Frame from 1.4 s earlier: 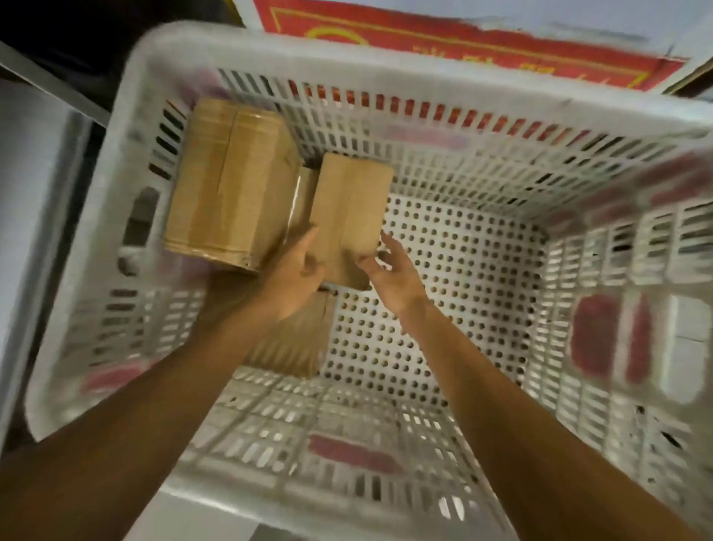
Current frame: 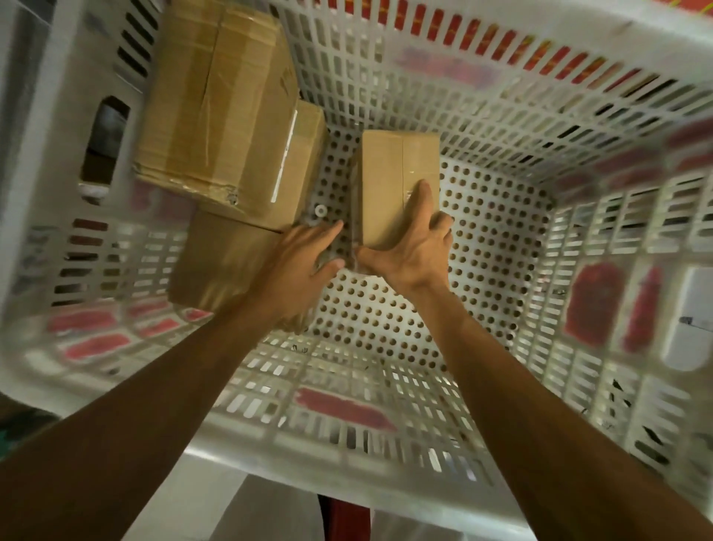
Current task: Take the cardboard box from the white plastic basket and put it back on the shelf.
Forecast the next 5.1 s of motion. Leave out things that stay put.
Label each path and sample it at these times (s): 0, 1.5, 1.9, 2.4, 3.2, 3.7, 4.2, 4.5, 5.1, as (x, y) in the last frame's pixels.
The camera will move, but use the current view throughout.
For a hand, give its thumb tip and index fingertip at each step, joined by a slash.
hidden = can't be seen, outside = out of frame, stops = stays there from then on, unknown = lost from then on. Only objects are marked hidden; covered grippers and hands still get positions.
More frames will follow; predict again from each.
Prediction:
cardboard box with white shipping label: (398, 195) (469, 259) hidden hidden hidden hidden hidden hidden hidden
left hand: (342, 257)/(340, 215) (393, 353)/(340, 179) (307, 498)/(317, 170) unknown
right hand: (359, 252)/(423, 182) (513, 328)/(560, 200) unknown

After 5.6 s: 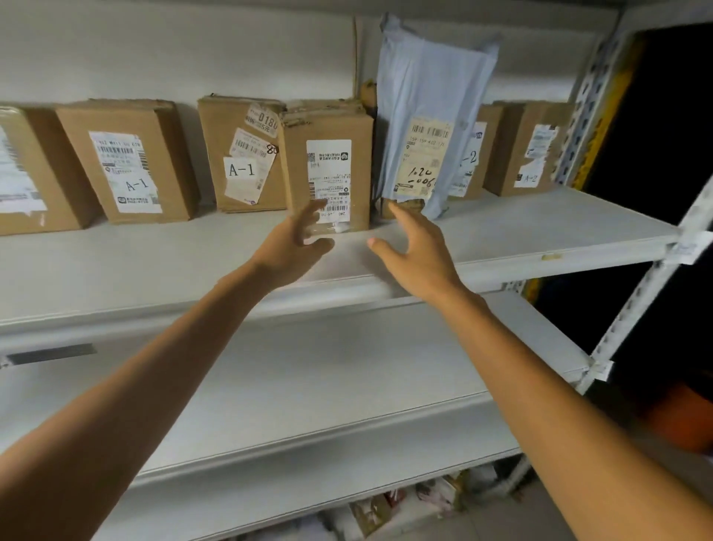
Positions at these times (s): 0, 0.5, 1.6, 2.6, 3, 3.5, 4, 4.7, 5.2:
left hand: (334, 243)/(328, 203) (622, 415)/(635, 328) outside outside outside outside outside outside outside
right hand: (371, 238)/(391, 203) (652, 413)/(670, 352) outside outside outside outside outside outside outside

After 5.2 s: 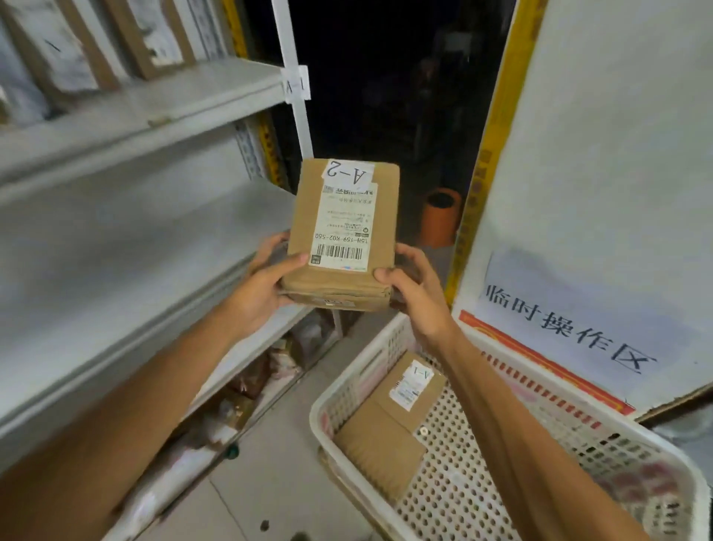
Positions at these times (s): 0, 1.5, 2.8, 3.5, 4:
taped cardboard box labeled A-2: (343, 232) (29, 13) (128, 21) (80, 30) (74, 29)
left hand: (315, 260)/(303, 240) (15, 41)/outside (116, 42)/outside (91, 79)/(53, 16) (93, 81)/(90, 54)
right hand: (377, 273)/(386, 248) (50, 30)/(127, 30) (126, 29)/(153, 21) (87, 36)/(100, 23) (113, 48)/(119, 36)

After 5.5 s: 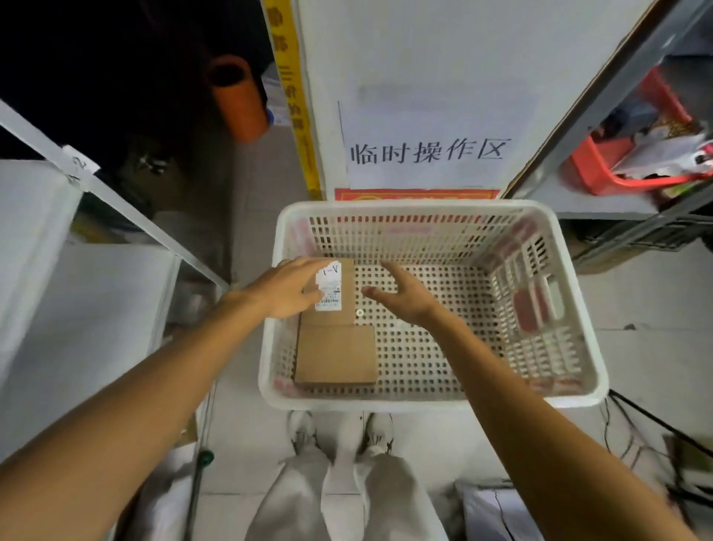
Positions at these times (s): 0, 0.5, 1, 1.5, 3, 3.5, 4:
cardboard box labeled A-1: (336, 355) (336, 355) (341, 355) (342, 358) (348, 354) (368, 331) (372, 309)
left hand: (322, 291)/(330, 255) (342, 341)/(350, 317) (343, 342)/(348, 323) (345, 349)/(349, 323) (352, 349)/(334, 330) (354, 337)/(332, 302) (352, 317)/(330, 296)
right hand: (361, 287)/(382, 259) (367, 331)/(380, 321) (355, 334)/(368, 331) (367, 329)/(367, 337) (376, 336)/(374, 343) (392, 336)/(407, 326) (408, 310)/(411, 298)

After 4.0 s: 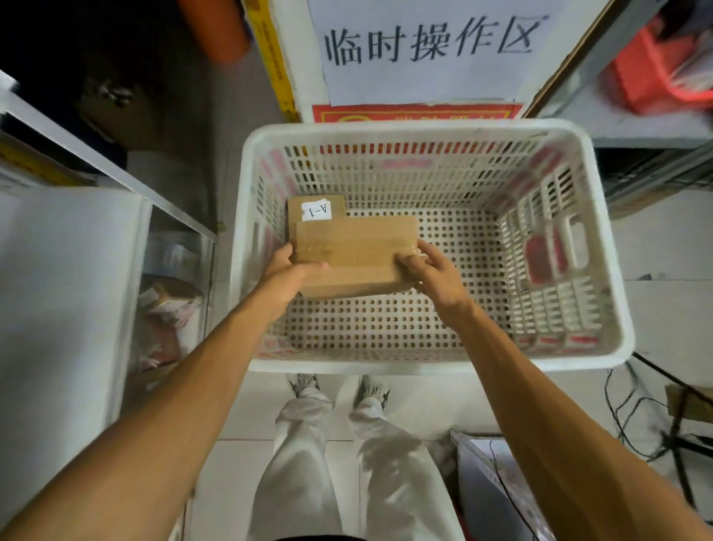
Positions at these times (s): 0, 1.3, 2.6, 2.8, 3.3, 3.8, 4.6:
cardboard box labeled A-1: (355, 255) (60, 197) hidden hidden hidden hidden hidden
left hand: (331, 266)/(308, 241) (37, 265)/outside unknown
right hand: (400, 257)/(404, 243) (190, 191)/(206, 163) unknown

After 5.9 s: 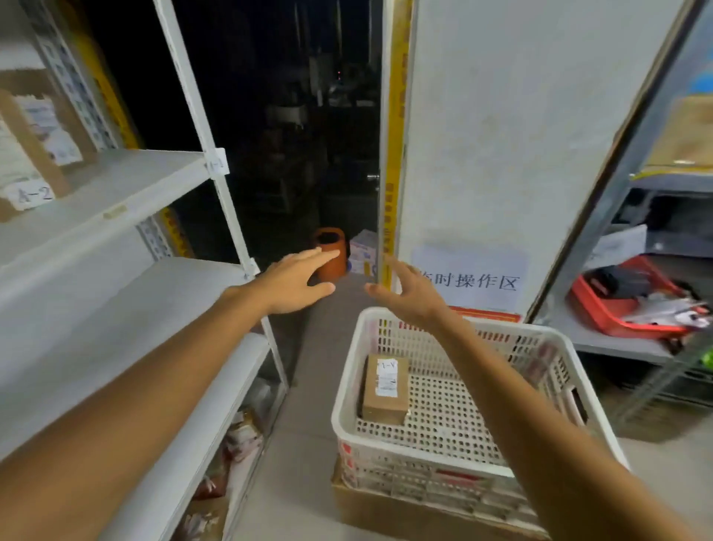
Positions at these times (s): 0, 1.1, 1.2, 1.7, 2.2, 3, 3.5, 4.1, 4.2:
cardboard box labeled A-1: (387, 387) (387, 387) (387, 387) (398, 396) (407, 407) (379, 305) (199, 260) outside outside
left hand: (334, 283)/(337, 245) (387, 379)/(387, 361) (385, 383)/(383, 367) (398, 396)/(395, 380) (400, 403)/(385, 389) (395, 315)/(369, 303) (216, 279)/(180, 268) outside outside
right hand: (363, 282)/(383, 255) (402, 368)/(411, 365) (403, 374)/(411, 370) (403, 388)/(413, 381) (417, 397)/(421, 390) (420, 306)/(418, 294) (257, 279)/(276, 240) outside outside

